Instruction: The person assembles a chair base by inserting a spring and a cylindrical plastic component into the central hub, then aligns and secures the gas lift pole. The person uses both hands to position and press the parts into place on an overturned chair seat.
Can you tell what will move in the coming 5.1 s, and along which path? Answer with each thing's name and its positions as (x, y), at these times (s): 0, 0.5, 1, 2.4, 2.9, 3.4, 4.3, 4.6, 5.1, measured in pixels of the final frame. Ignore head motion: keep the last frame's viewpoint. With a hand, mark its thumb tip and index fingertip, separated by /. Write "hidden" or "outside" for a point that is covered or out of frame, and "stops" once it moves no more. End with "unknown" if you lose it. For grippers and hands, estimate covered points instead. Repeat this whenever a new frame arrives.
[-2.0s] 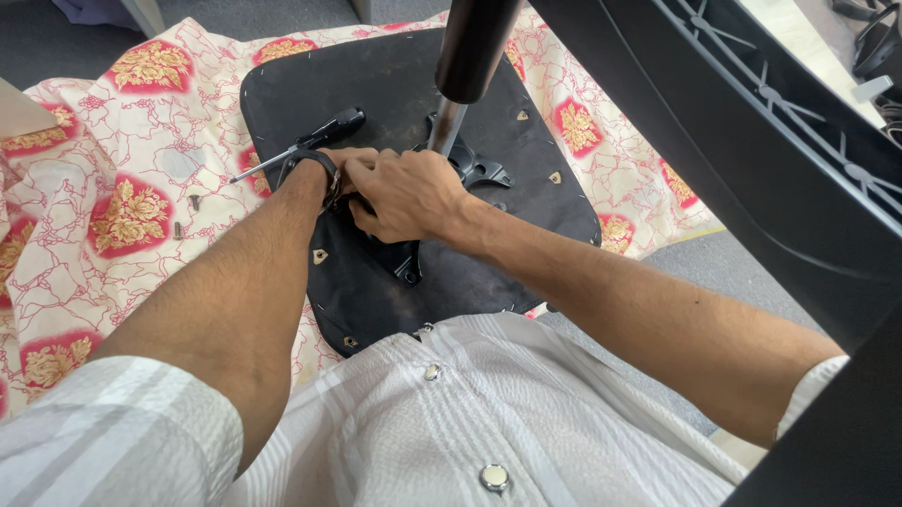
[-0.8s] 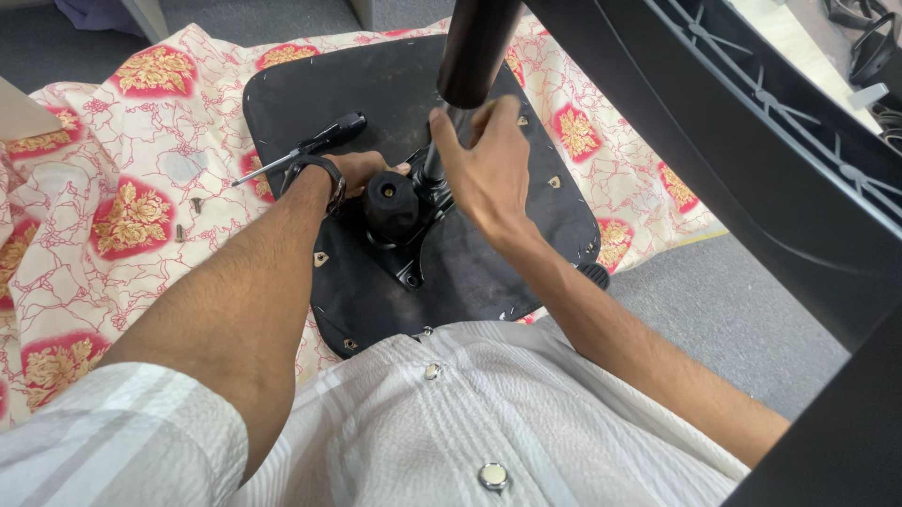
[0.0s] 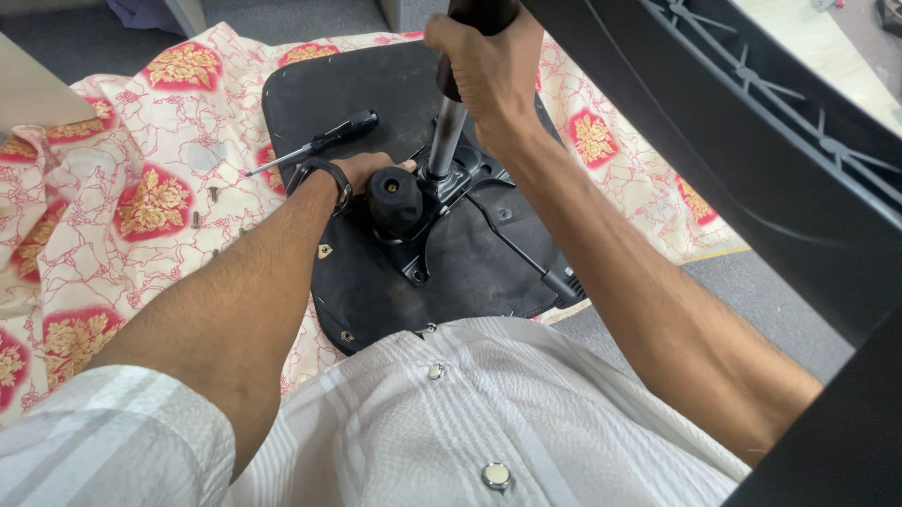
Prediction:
black chair tilt mechanism with gas lift pole: (427, 194) (419, 170) (417, 159) (422, 153) (414, 151) (415, 152) (418, 157) stops
black five-legged plastic chair base: (747, 141) (141, 117) (267, 98) (641, 62) (648, 83) (648, 83) (235, 114) (694, 4) (720, 10)
left hand: (414, 165)/(396, 196) (404, 152)/(399, 193) (395, 159)/(389, 194) (364, 211)/(369, 202) (385, 239)/(376, 212) (379, 228)/(375, 212) (379, 234)/(376, 218) (380, 239)/(376, 222) (388, 249)/(376, 230)
right hand: (435, 35)/(461, 38) (399, 20)/(407, 19) outside/(400, 9) (417, 26)/(431, 25) (415, 179)/(438, 143) (417, 186)/(438, 147) outside/(440, 12) outside/(365, 13) (476, 147)/(480, 150)

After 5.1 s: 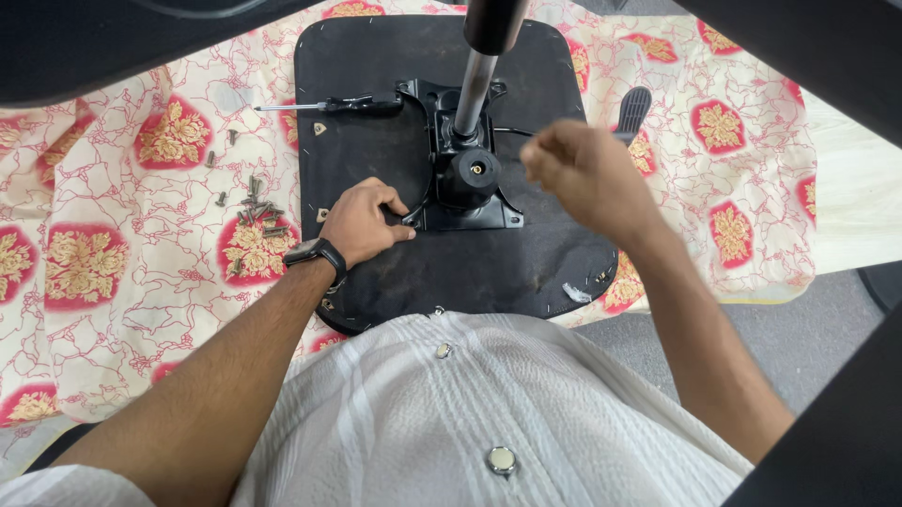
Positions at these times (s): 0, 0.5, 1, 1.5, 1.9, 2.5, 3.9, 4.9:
right hand: (522, 155)/(526, 158) (514, 237)/(521, 210) (526, 215)/(521, 209) (523, 210)/(519, 204) (522, 207)/(517, 202) (523, 206)/(517, 200) (539, 118)/(511, 128) (541, 119)/(514, 128)

